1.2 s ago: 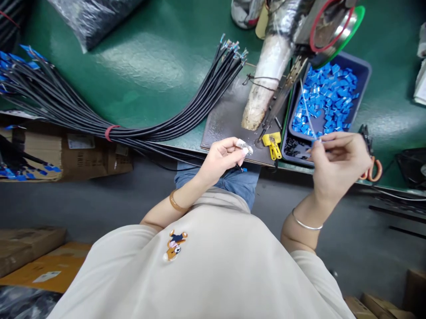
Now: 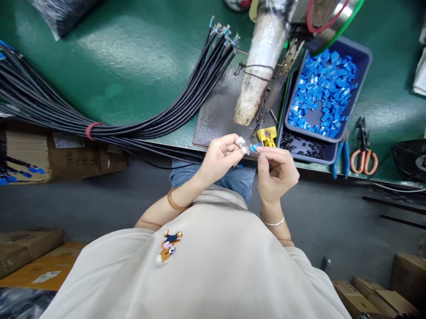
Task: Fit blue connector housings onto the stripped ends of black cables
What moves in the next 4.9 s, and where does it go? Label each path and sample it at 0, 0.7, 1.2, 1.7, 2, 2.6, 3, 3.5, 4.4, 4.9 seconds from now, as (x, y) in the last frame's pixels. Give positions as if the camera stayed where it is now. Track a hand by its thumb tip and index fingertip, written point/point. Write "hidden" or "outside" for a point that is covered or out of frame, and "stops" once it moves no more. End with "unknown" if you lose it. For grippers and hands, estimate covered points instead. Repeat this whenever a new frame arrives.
black cable: (240, 149) (242, 142) (243, 141) (243, 140) (243, 140) (242, 142) (241, 143) (241, 146) (244, 141) (244, 142)
blue connector housing: (254, 148) (254, 139) (255, 137) (255, 137) (256, 138) (254, 142) (249, 143) (252, 146) (255, 140) (254, 142)
left hand: (248, 150)/(241, 153) (248, 146)/(245, 148) (252, 143)/(246, 146) (250, 142)/(246, 146) (249, 143)/(247, 146) (251, 145)/(243, 148) (250, 147)/(243, 150) (249, 149)/(242, 154) (246, 144)/(242, 149) (246, 146)/(242, 150)

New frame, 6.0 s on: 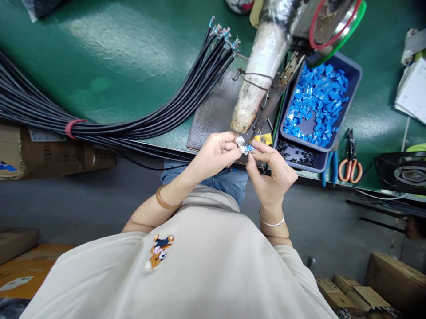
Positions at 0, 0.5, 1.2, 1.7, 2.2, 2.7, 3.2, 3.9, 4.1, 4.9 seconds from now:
black cable: (238, 148) (239, 146) (247, 185) (226, 170) (235, 163) (233, 163) (231, 161) (236, 149) stops
blue connector housing: (250, 149) (251, 147) (259, 188) (242, 167) (255, 158) (250, 161) (249, 160) (249, 148) stops
thin silver solder wire: (260, 136) (260, 134) (280, 144) (263, 150) (267, 139) (260, 144) (262, 149) (259, 136) stops
left hand: (245, 151)/(241, 152) (247, 151)/(241, 150) (246, 183)/(244, 185) (235, 174)/(223, 185) (244, 166)/(243, 166) (244, 166)/(236, 172) (242, 164)/(240, 167) (243, 150)/(235, 155) stops
right hand: (251, 157)/(251, 161) (250, 158)/(250, 161) (316, 164)/(318, 170) (251, 171)/(251, 164) (265, 161)/(264, 162) (246, 167)/(244, 171) (270, 165)/(270, 160) (253, 161)/(253, 165) stops

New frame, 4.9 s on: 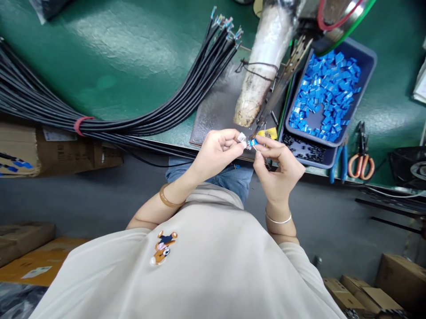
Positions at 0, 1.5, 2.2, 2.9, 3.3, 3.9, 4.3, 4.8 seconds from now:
black cable: (240, 143) (240, 140) (236, 153) (233, 150) (238, 144) stops
blue connector housing: (253, 143) (252, 142) (255, 152) (253, 148) (253, 144) (255, 142) (255, 143) (252, 144)
thin silver solder wire: (265, 130) (265, 128) (261, 138) (266, 139) (263, 131) (270, 130) stops
left hand: (246, 145)/(240, 152) (243, 143)/(240, 150) (245, 158)/(243, 162) (244, 150)/(242, 155) (245, 144)/(241, 152) (247, 142)/(243, 148) (245, 143)/(242, 150) (243, 145)/(243, 151)
right hand: (258, 155)/(258, 158) (254, 156)/(253, 157) (254, 159)/(251, 155) (280, 157)/(288, 149) (254, 158)/(256, 159) (257, 155)/(258, 157) (256, 154)/(257, 158) (252, 156)/(254, 161)

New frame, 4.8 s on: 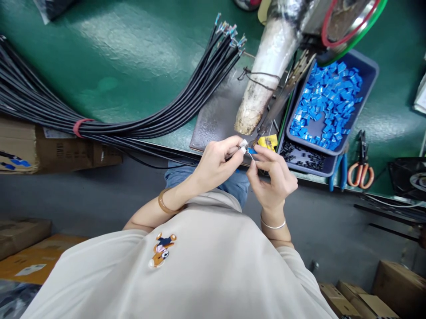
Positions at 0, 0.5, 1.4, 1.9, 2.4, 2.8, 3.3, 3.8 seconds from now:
black cable: (238, 150) (237, 152) (212, 172) (212, 172) (212, 172) hidden hidden hidden
blue connector housing: (252, 152) (252, 152) (231, 175) (231, 175) (231, 175) hidden hidden hidden
thin silver solder wire: (268, 139) (268, 140) (320, 167) (309, 142) (308, 121) (265, 149) (257, 149) (263, 154)
black cable: hidden hidden (203, 92) (219, 112) (229, 213) (237, 161) (239, 163) (240, 181)
small black plastic insert: hidden hidden hidden (315, 159) (320, 158) (261, 169) (252, 163) (262, 183)
left hand: (243, 151)/(242, 158) (243, 153)/(242, 160) (215, 108)/(211, 101) (209, 122)/(213, 118) (234, 220)/(238, 224) (249, 165)/(239, 166) (251, 169)/(245, 167) (247, 194)/(244, 194)
right hand: (252, 163)/(253, 168) (252, 164)/(251, 168) (352, 213)/(331, 202) (311, 155)/(316, 159) (318, 159)/(324, 161) (264, 170)/(265, 166) (254, 165)/(252, 163) (263, 182)/(263, 180)

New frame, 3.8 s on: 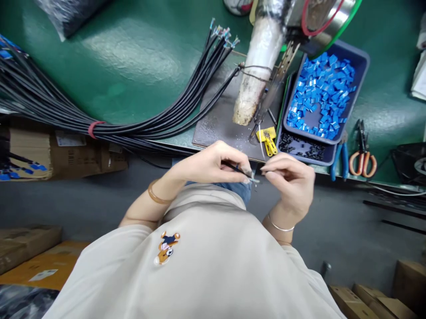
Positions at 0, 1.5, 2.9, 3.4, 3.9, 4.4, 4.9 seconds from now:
thin silver solder wire: (261, 144) (273, 131) (254, 143) (259, 139) (257, 139) (266, 132) (303, 125)
black cable: (241, 170) (235, 160) (235, 157) (239, 160) (239, 161) (239, 166) (240, 197)
small black plastic insert: (262, 171) (256, 166) (243, 160) (251, 159) (249, 159) (245, 167) hidden
left hand: (248, 182)/(245, 182) (247, 165)/(239, 166) (247, 162)/(241, 163) (247, 161)/(242, 167) (249, 163)/(243, 167) (245, 171)/(243, 163) (240, 199)/(241, 207)
right hand: (263, 170)/(263, 168) (257, 169)/(255, 169) (248, 162)/(247, 164) (255, 160)/(253, 158) (252, 160)/(251, 157) (249, 167)/(249, 166) (316, 168)/(318, 167)

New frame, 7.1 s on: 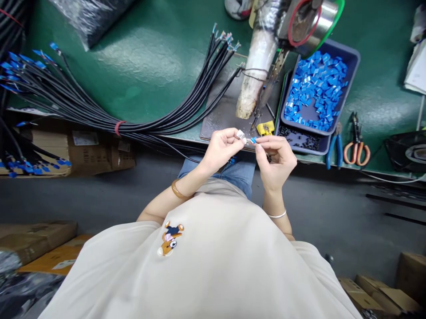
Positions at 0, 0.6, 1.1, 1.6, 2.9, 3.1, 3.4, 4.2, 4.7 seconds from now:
black cable: (240, 139) (241, 138) (243, 133) stops
blue connector housing: (254, 140) (252, 137) (254, 132) stops
left hand: (252, 141)/(243, 145) (249, 140)/(243, 145) (251, 137)/(244, 140) stops
right hand: (259, 146)/(258, 149) (257, 145)/(257, 147) (256, 143)/(256, 148) (257, 140)/(256, 146) (256, 141)/(256, 146) (256, 140)/(255, 143) stops

